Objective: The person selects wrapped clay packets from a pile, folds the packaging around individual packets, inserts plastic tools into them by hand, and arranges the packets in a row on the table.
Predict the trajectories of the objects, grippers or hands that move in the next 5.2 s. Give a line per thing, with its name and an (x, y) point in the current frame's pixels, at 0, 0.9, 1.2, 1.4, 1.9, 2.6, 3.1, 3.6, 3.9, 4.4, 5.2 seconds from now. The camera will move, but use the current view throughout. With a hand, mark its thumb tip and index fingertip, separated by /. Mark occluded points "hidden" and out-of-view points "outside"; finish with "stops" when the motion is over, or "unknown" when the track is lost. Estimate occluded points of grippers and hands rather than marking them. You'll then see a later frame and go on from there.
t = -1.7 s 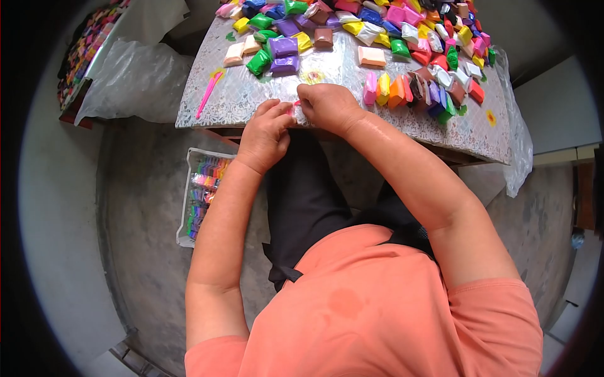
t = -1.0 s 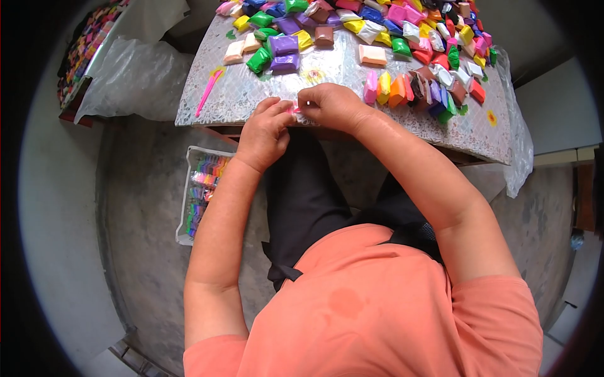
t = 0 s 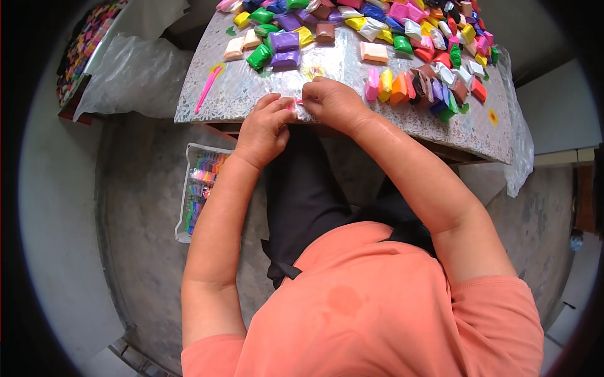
pink clay packet: (295, 108) (290, 117) (289, 116) (319, 141) (382, 214) (404, 226) (387, 222) (379, 220) (384, 214) (387, 208) (393, 204)
pink plastic clay tool: (299, 102) (318, 112) (340, 112) (367, 113) (413, 196) (432, 222) (408, 227) (399, 214) (400, 208) (415, 189) (443, 203)
left hand: (281, 127)/(292, 117) (284, 123)/(292, 111) (292, 126)/(292, 112) (312, 156)/(311, 144) (358, 220)/(371, 218) (396, 233)/(400, 223) (395, 231)/(401, 221) (390, 221)/(391, 219) (387, 217)/(390, 215) (381, 207)/(382, 204) (387, 211)/(386, 210)
right hand: (306, 103)/(309, 101) (325, 115)/(325, 112) (334, 119)/(334, 116) (354, 126)/(352, 124) (404, 209)/(402, 203) (424, 231)/(423, 227) (411, 230)/(413, 223) (406, 223)/(411, 212) (405, 218)/(409, 209) (417, 201)/(418, 194) (429, 209)/(424, 203)

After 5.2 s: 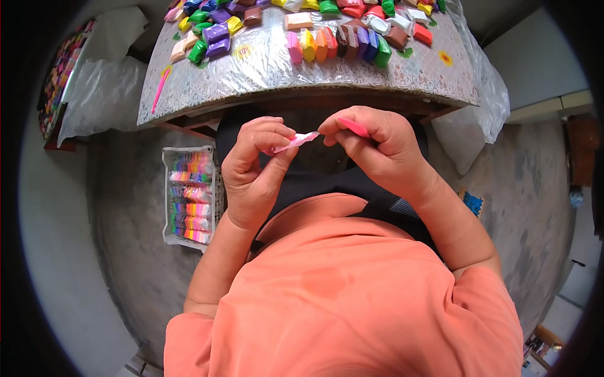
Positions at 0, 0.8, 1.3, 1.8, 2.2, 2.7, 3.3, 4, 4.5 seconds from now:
pink clay packet: (297, 140) (290, 155) (303, 168) (309, 175) (313, 177) (315, 174) (294, 151) (267, 150) (284, 140)
pink plastic clay tool: (353, 126) (315, 152) (329, 148) (336, 149) (338, 147) (342, 143) (380, 114) (358, 115) (327, 102)
left hand: (295, 150)/(288, 147) (296, 156)/(294, 155) (299, 163)/(297, 161) (305, 168)/(303, 167) unknown
right hand: (337, 136)/(327, 130) (323, 155)/(319, 147) (326, 166)/(331, 161) (334, 175)/(343, 167) (336, 178)/(348, 169) (336, 173)/(348, 166) (356, 145)/(366, 140) (335, 142)/(344, 139) (299, 124)/(301, 124)

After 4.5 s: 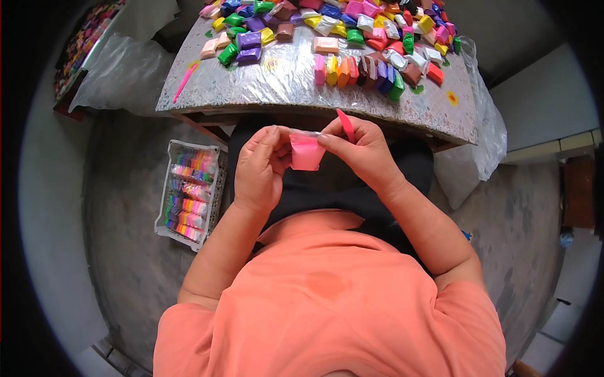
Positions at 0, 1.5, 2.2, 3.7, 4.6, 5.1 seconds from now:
pink clay packet: (306, 152) (306, 65) (310, 67) (314, 67) stops
pink plastic clay tool: (346, 125) (451, 108) stops
left hand: (276, 129)/(291, 131) (310, 75)/(306, 59) (311, 80)/(314, 57) (312, 72)/(311, 57) (321, 76)/(314, 50) (312, 80)/(316, 54)
right hand: (321, 140)/(322, 141) (418, 90)/(418, 79) (420, 91)/(418, 81) (421, 94)/(418, 88) (417, 83)/(414, 77) (406, 76)/(403, 66)

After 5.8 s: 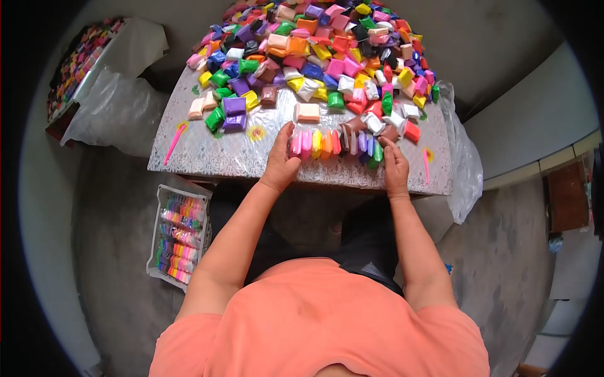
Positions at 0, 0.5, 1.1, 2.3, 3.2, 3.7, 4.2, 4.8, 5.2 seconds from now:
peach clay packet: (308, 112) (308, 112) (307, 109) (304, 201) (313, 203) (319, 211) (310, 202) (277, 158) (287, 141)
left hand: (294, 158)/(291, 124) (272, 55)/(269, 40) (308, 117)/(307, 103) (289, 198)/(305, 191) (290, 199)/(295, 205) (298, 206)/(303, 209) (290, 198)/(291, 194) (257, 153)/(263, 151) (279, 136)/(286, 132)
right hand: (387, 146)/(382, 138) (395, 150)/(391, 145) (394, 150)/(391, 146) (321, 214)/(322, 199) (333, 212)/(334, 205) (332, 210)/(335, 203) (311, 219)/(307, 197) (375, 179)/(375, 169) (404, 159)/(402, 149)

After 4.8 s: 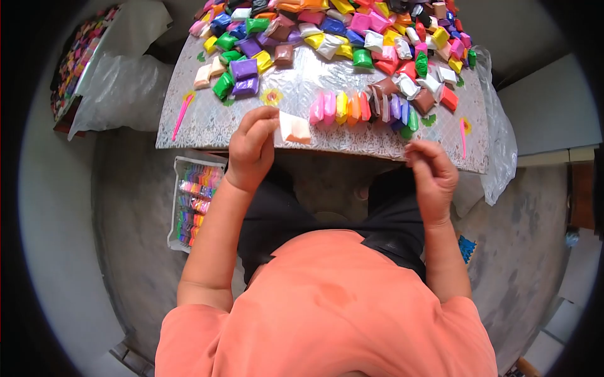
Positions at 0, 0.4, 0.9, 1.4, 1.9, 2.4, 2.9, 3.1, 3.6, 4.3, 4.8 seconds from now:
peach clay packet: (294, 128) (306, 106) (306, 103) (309, 105) (310, 102) (311, 106) (308, 106) (305, 106) (310, 106) stops
left hand: (269, 123)/(276, 121) (297, 101)/(305, 96) (317, 128)/(306, 72) (324, 123)/(321, 87) (317, 116)/(312, 81) (303, 123)/(304, 102) (286, 126)/(286, 109) (293, 109)/(294, 98) (299, 123)/(305, 94) (311, 120)/(313, 97) (321, 52)/(321, 31)
right hand: (412, 156)/(412, 144) (443, 131)/(440, 120) (405, 134)/(421, 97) (396, 134)/(416, 98) (394, 133)/(415, 99) (394, 134)/(416, 99) (431, 120)/(438, 105) (430, 120)/(426, 119) stops

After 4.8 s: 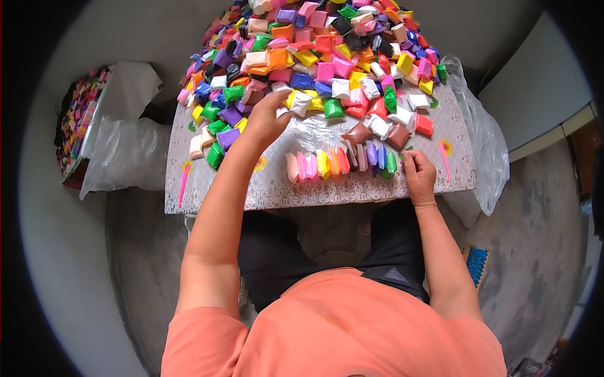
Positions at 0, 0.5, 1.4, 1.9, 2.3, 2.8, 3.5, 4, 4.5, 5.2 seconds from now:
white clay packet: (299, 103) (280, 103) (297, 249) (304, 267) (301, 265) (299, 263) (285, 261) (282, 247) (285, 237) (282, 170)
left hand: (291, 114)/(288, 93) (292, 110)/(283, 95) (277, 248)/(291, 220) (291, 273)/(294, 246) (298, 272)/(288, 247) (303, 272)/(288, 247) (265, 268)/(274, 234) (263, 245)/(277, 223) (266, 234)/(279, 219) (280, 186)/(268, 154)
right hand: (405, 155)/(404, 156) (406, 156)/(405, 156) (323, 258)/(321, 245) (329, 261)/(326, 259) (321, 281)/(331, 273) (323, 269)/(328, 269) (309, 258)/(307, 255) (297, 255)/(300, 246) (306, 240)/(309, 236) (409, 177)/(414, 160)

